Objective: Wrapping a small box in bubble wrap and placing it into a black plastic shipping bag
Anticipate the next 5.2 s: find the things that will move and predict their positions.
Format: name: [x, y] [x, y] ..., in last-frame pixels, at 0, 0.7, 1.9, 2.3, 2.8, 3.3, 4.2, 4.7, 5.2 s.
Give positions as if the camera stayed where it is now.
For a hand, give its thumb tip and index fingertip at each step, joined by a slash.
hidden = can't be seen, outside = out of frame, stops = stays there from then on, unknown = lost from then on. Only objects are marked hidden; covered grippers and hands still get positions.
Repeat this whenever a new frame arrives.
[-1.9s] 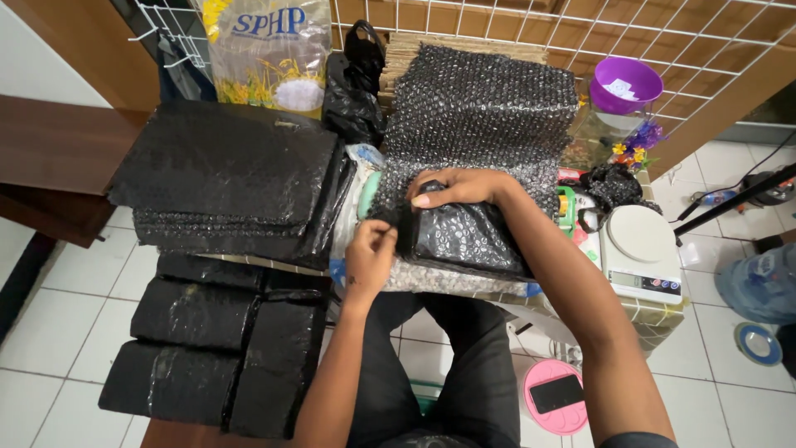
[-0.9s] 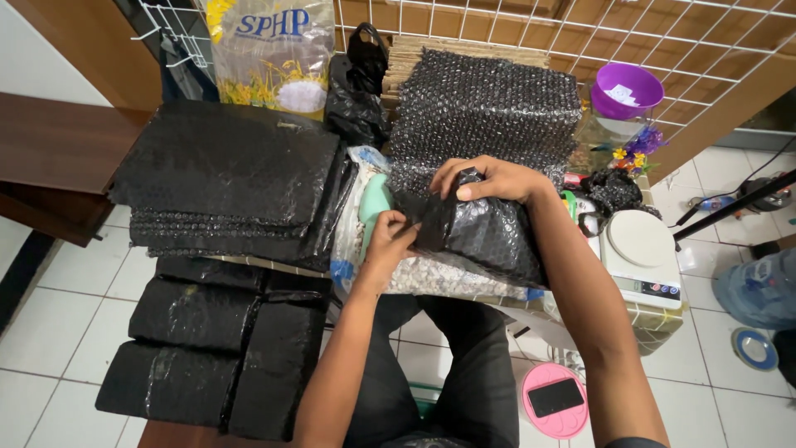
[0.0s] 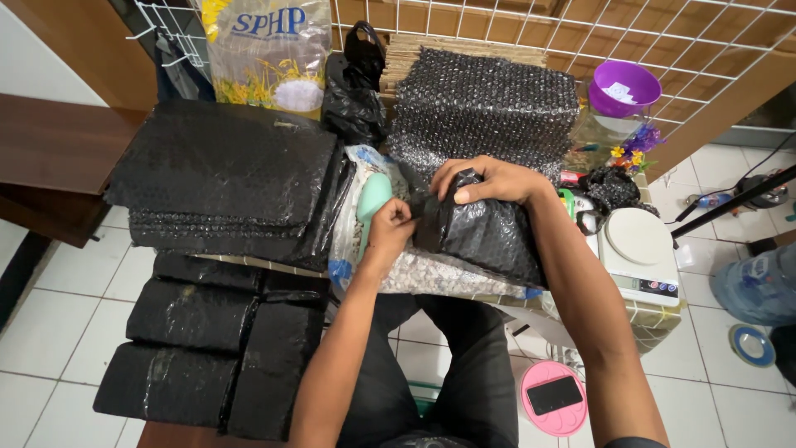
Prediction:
small box covered in black wrap: [488, 234] [478, 235] [477, 235] [473, 235] [478, 235] [475, 239] stops
left hand: [418, 222]/[411, 214] [413, 210]/[422, 197] [410, 197]/[419, 185] [414, 187]/[404, 175] [414, 144]/[410, 134] [437, 101]/[431, 82] [422, 104]/[411, 60] [445, 87]/[438, 72] [425, 89]/[418, 53]
right hand: [452, 202]/[437, 199] [430, 209]/[419, 205] [428, 197]/[411, 175] [425, 201]/[409, 181] [429, 210]/[412, 195] [425, 217]/[410, 206] [427, 221]/[409, 212] stops

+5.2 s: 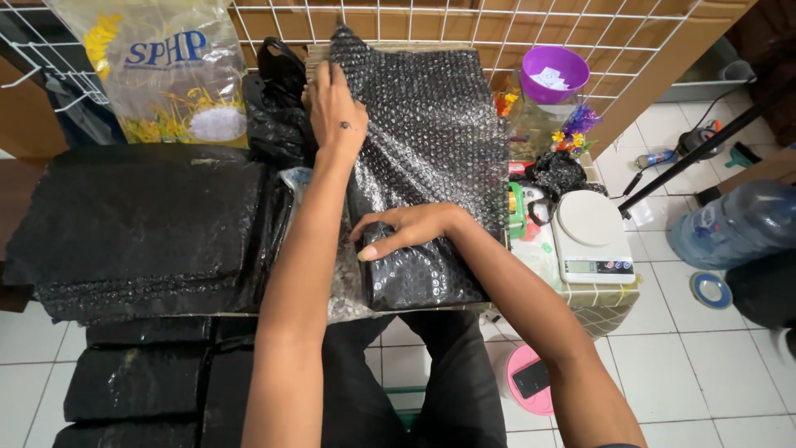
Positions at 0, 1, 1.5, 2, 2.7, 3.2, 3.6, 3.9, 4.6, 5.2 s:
left hand: [352, 103]/[337, 66] [379, 127]/[386, 69] [367, 97]/[363, 66] [369, 102]/[375, 92] [373, 95]/[374, 67] [378, 101]/[363, 77] [357, 172]/[347, 158] [352, 230]/[346, 222] [374, 233]/[373, 217] [375, 233]/[383, 205]
right hand: [368, 257]/[352, 242] [367, 258]/[354, 239] [367, 258]/[353, 242] [368, 258]/[353, 243] [368, 258]/[353, 243] [367, 259]/[352, 242] [367, 258]/[356, 241] [370, 260]/[356, 242] [387, 258]/[364, 234] [385, 261]/[362, 236]

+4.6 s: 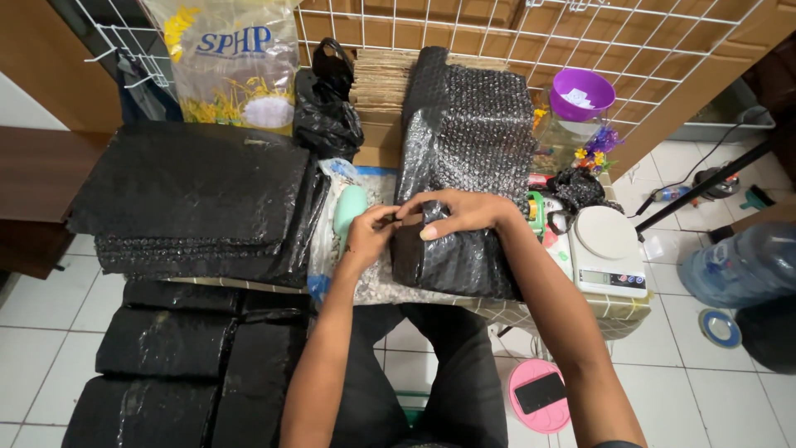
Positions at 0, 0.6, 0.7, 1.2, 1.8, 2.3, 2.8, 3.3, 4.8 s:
small box covered in black wrap: [460, 251] [459, 254] [459, 254] [458, 255] [454, 258] [449, 258] stops
left hand: [402, 224]/[402, 209] [404, 221]/[414, 195] [404, 214]/[414, 193] [413, 206]/[413, 193] [407, 215]/[406, 180] [406, 182]/[408, 165] [418, 131]/[429, 108] [413, 106]/[412, 79] [466, 263]/[468, 249]
right hand: [422, 235]/[399, 215] [419, 239]/[397, 217] [418, 240]/[397, 217] [414, 239]/[394, 218] [401, 247]/[386, 233] [391, 248]/[384, 234] [390, 248]/[382, 236] [391, 248]/[384, 237] [389, 226]/[383, 229]

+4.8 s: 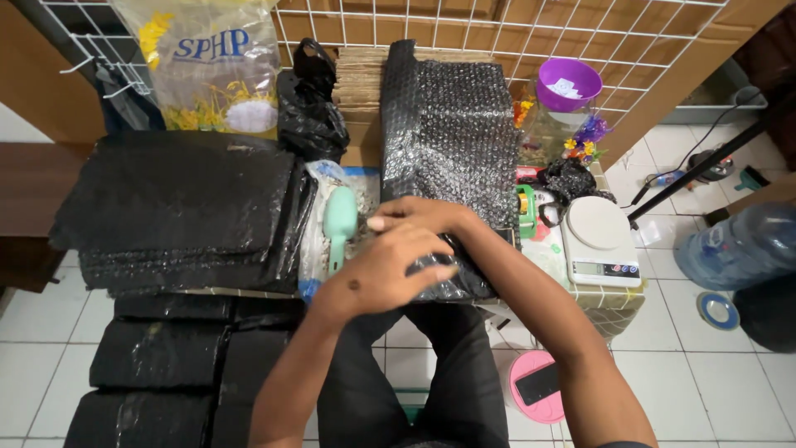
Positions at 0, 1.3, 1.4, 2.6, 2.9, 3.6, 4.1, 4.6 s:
small box covered in black wrap: [435, 261] [452, 264] [451, 263] [455, 267] [455, 266] [455, 267] [453, 269] [447, 264]
left hand: [451, 266]/[453, 251] [422, 234]/[430, 207] [411, 230]/[410, 202] [471, 315]/[464, 234] [455, 317]/[462, 231] [451, 318]/[466, 230] [445, 314]/[464, 235] [439, 310]/[455, 229]
right hand: [375, 229]/[371, 232] [475, 246]/[474, 228] [476, 245]/[474, 229] [478, 238]/[475, 233] [502, 265]/[491, 215] [511, 256]/[505, 252] [508, 289]/[496, 266] [502, 262]/[486, 242]

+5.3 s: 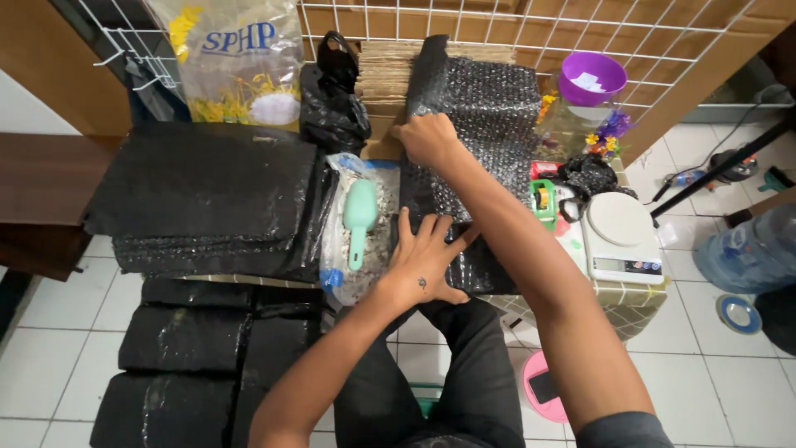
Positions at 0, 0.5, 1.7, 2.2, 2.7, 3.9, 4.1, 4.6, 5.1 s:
small box covered in black wrap: [460, 258] [456, 254] [461, 241] [458, 248] [457, 255] stops
left hand: [463, 301]/[466, 243] [462, 298]/[471, 228] [453, 288]/[468, 208] [450, 294]/[468, 216] [451, 296]/[470, 221] stops
right hand: [411, 140]/[403, 139] [408, 127]/[403, 131] [526, 263]/[514, 237] [511, 250]/[510, 242] [505, 241]/[507, 233] [504, 229]/[505, 224] [504, 229]/[497, 227] [487, 224]/[481, 222] [472, 214]/[467, 218]

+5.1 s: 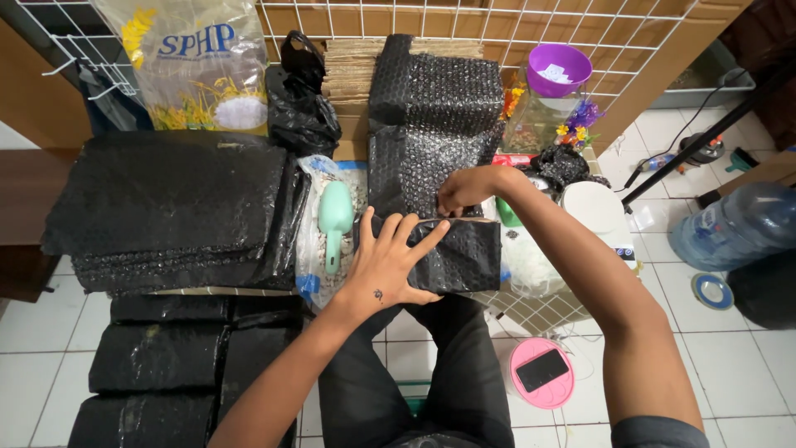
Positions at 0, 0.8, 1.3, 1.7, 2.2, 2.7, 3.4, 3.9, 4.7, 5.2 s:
right hand: [448, 211]/[444, 215] [474, 142]/[473, 131] [480, 92]/[500, 84] [478, 95]/[494, 86] [484, 77]/[487, 66] [446, 75]/[456, 66] [473, 59]/[473, 52] [491, 177]/[484, 170] [466, 174]/[482, 173] [462, 179]/[470, 173]

